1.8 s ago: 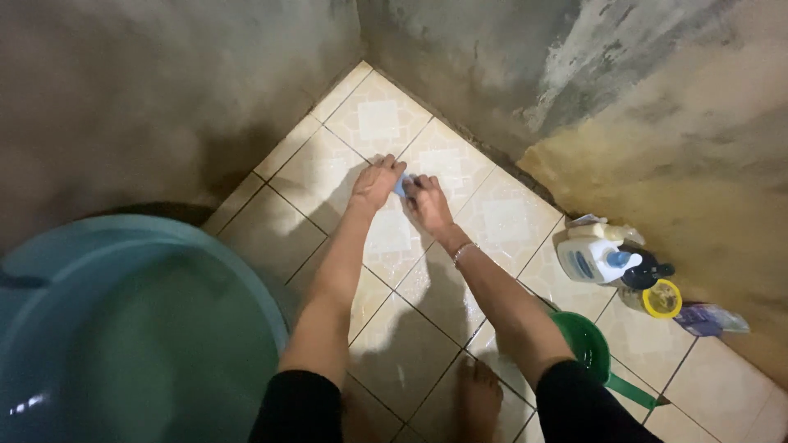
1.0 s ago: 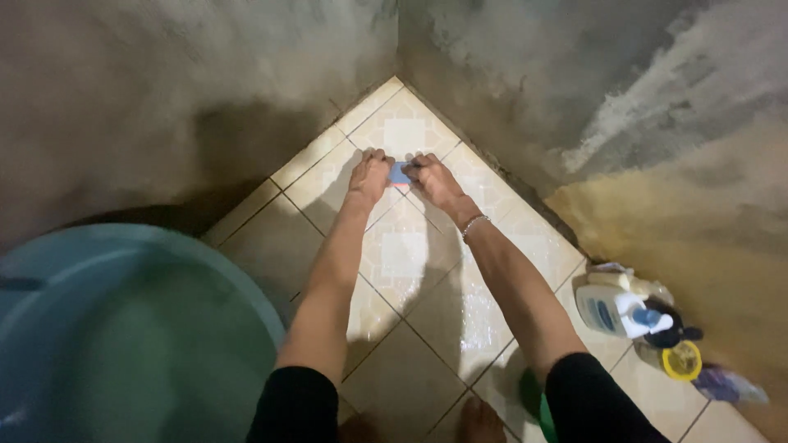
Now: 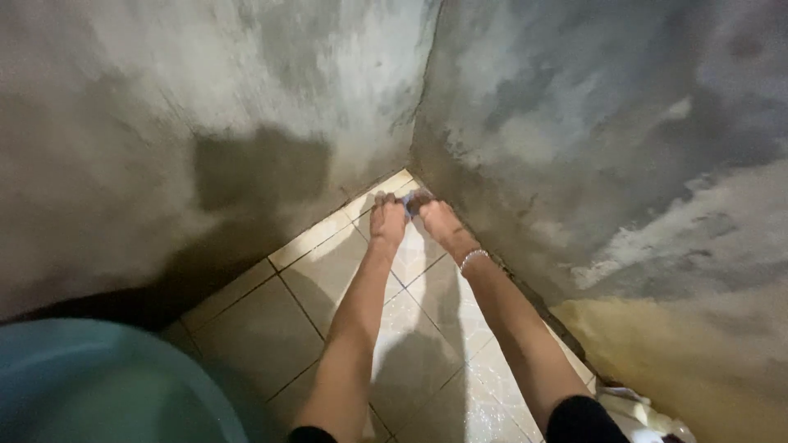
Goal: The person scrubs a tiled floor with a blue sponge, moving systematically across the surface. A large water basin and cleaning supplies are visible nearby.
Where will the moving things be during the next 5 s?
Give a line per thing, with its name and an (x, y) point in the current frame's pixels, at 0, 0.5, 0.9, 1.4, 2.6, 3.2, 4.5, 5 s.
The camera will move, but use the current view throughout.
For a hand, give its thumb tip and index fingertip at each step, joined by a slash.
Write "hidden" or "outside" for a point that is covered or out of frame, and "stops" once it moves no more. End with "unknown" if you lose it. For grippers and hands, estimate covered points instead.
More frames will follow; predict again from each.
blue scrubbing sponge: (409, 204) (450, 257) (498, 311) (496, 367) (512, 331) (472, 423) (571, 375) (571, 371)
left hand: (407, 217)/(398, 206) (444, 266)/(437, 257) (495, 326)/(484, 309) (477, 356)/(482, 347) (488, 326)/(502, 309) (448, 423)/(466, 407) (561, 373)/(559, 364) (547, 369)/(560, 366)
right hand: (427, 218)/(428, 224) (464, 267)/(463, 273) (521, 327)/(517, 333) (507, 390)/(506, 380) (515, 349)/(527, 336) outside/(473, 422) (574, 393)/(584, 378) (574, 396)/(584, 381)

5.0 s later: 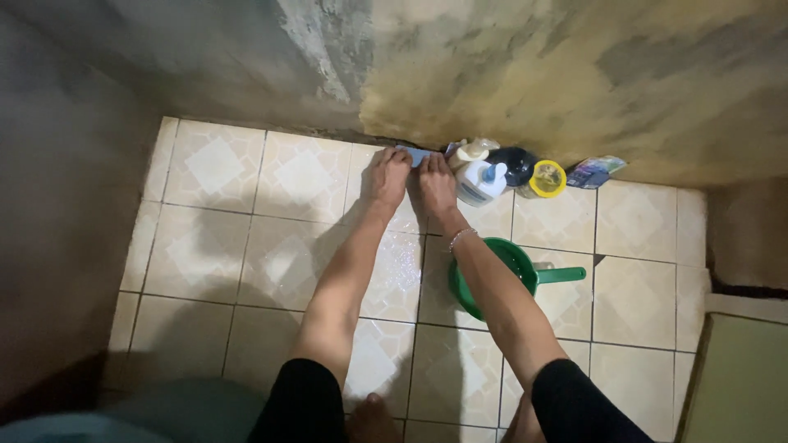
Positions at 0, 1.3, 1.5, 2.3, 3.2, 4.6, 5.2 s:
blue scrubbing sponge: (416, 156) (404, 233) (409, 203) (385, 204) (354, 204) (403, 231) (411, 177)
left hand: (404, 169)/(410, 159) (396, 239)/(398, 223) (401, 209)/(405, 191) (379, 215)/(377, 196) (349, 215)/(342, 197) (392, 235)/(398, 220) (401, 183)/(402, 165)
right hand: (427, 172)/(425, 155) (424, 233)/(416, 222) (426, 207)/(418, 197) (399, 212)/(395, 201) (366, 215)/(365, 199) (421, 236)/(414, 223) (427, 174)/(425, 175)

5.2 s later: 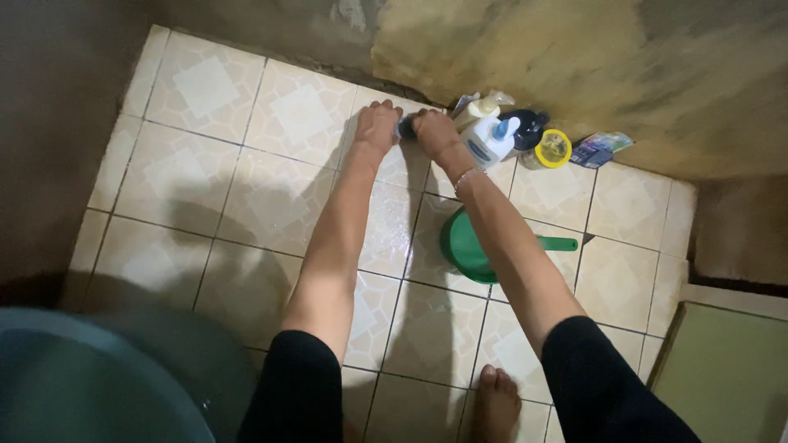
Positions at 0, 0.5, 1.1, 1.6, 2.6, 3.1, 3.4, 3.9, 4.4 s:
blue scrubbing sponge: (406, 127) (381, 193) (350, 270) (341, 231) (359, 165) (372, 239) (381, 276) (396, 218) (403, 166)
green plastic water dipper: (481, 244) (481, 244) (481, 244) (481, 244) (481, 244) (481, 244) (481, 244) (483, 234) (493, 205)
left hand: (395, 132)/(399, 113) (372, 202)/(378, 185) (337, 285)/(338, 267) (329, 240)/(328, 228) (352, 176)/(353, 157) (360, 247)/(367, 229) (368, 287)/(376, 265) (386, 226)/(392, 207) (396, 170)/(400, 155)
right hand: (424, 125)/(422, 127) (399, 195)/(394, 190) (365, 278)/(363, 261) (353, 243)/(352, 220) (375, 168)/(370, 159) (381, 254)/(384, 231) (390, 293)/(389, 261) (415, 224)/(406, 210) (421, 174)/(414, 158)

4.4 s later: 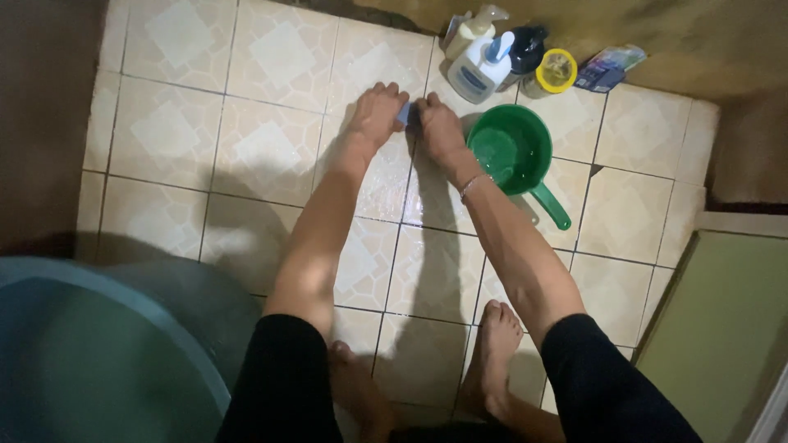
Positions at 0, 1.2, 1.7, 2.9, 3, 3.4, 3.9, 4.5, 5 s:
blue scrubbing sponge: (408, 114) (347, 230) (329, 145) (310, 69) (312, 73) (326, 157) (329, 192) (282, 133) (239, 87)
left hand: (400, 120)/(403, 102) (340, 235)/(340, 217) (326, 157)/(319, 133) (310, 86)/(299, 63) (311, 91)/(301, 68) (321, 167)/(313, 150) (306, 231)/(301, 196) (279, 146)/(273, 135) (241, 102)/(230, 86)
right hand: (428, 122)/(418, 104) (356, 247)/(353, 222) (344, 150)/(333, 130) (322, 79)/(318, 63) (324, 84)/(321, 69) (336, 165)/(327, 147) (341, 201)/(331, 184) (292, 146)/(277, 125) (247, 101)/(232, 80)

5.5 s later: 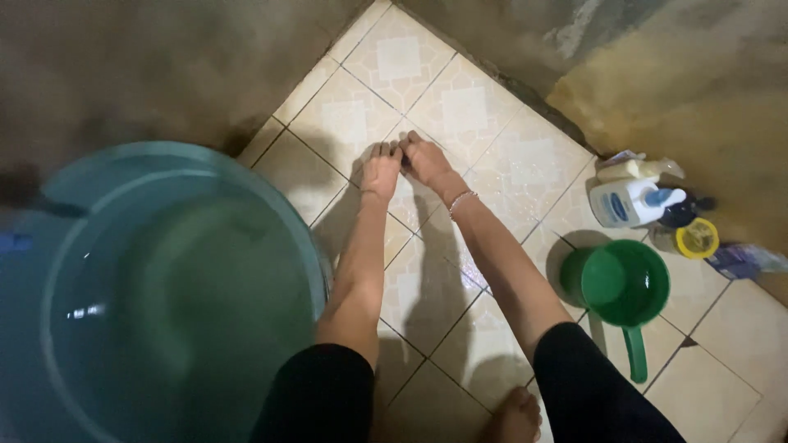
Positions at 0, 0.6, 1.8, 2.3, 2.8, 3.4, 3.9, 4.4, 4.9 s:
blue scrubbing sponge: (403, 156) (409, 208) (397, 124) (412, 168) (427, 218) (442, 260) (442, 200) (444, 147) (453, 77)
left hand: (394, 158)/(397, 148) (401, 217)/(401, 210) (387, 128)/(389, 119) (401, 166)/(402, 157) (415, 219)/(418, 207) (432, 260)/(431, 257) (430, 197)/(436, 192) (435, 155)/(438, 143) (443, 84)/(444, 69)
right hand: (400, 167)/(398, 151) (410, 223)/(407, 211) (396, 136)/(394, 120) (405, 178)/(407, 159) (423, 231)/(423, 211) (441, 272)/(443, 260) (440, 208)/(441, 194) (444, 160)/(443, 146) (450, 82)/(450, 74)

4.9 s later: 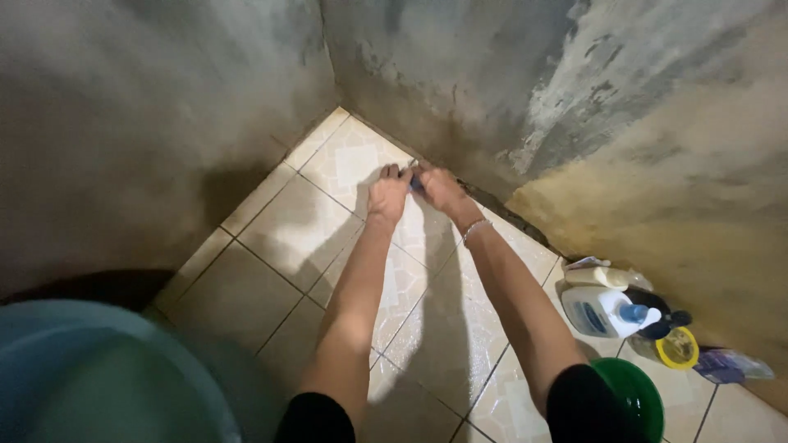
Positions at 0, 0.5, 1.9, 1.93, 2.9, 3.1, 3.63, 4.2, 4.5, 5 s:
blue scrubbing sponge: (415, 181) (426, 180) (450, 310) (448, 313) (433, 243) (433, 216) (431, 200) (423, 289) (413, 332) (402, 330)
left hand: (405, 186)/(405, 173) (416, 183)/(420, 173) (438, 311)/(443, 297) (437, 314)/(441, 299) (417, 248)/(432, 230) (419, 219)/(434, 202) (421, 204)/(433, 193) (412, 296)/(424, 276) (404, 347)/(411, 326) (390, 345)/(400, 325)
right hand: (411, 188)/(412, 179) (436, 187)/(436, 193) (451, 324)/(447, 304) (450, 326)/(445, 305) (441, 252)/(440, 239) (443, 225)/(443, 214) (435, 210)/(438, 200) (429, 300)/(429, 285) (416, 342)/(415, 323) (412, 343)/(407, 324)

